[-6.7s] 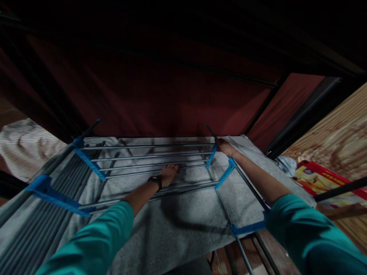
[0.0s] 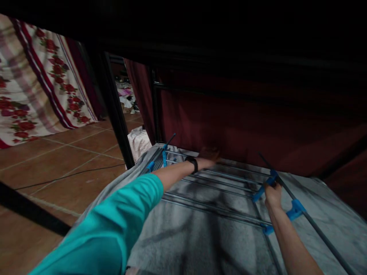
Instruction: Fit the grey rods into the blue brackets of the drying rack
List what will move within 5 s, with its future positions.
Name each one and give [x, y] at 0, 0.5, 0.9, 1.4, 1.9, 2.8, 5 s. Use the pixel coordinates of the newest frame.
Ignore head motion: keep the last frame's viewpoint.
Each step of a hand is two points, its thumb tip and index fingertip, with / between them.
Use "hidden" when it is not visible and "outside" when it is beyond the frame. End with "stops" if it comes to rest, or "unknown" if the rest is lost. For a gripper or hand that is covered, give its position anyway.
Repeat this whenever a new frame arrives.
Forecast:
grey rod drying rack with blue brackets: [204, 204] [205, 210] [204, 212] [204, 205] [205, 205] [213, 208] hidden
left hand: [218, 159]/[216, 157] [157, 155]/[153, 161] [163, 164]/[160, 165] [165, 161]/[162, 163] [167, 162]/[160, 165] [172, 155]/[170, 149] unknown

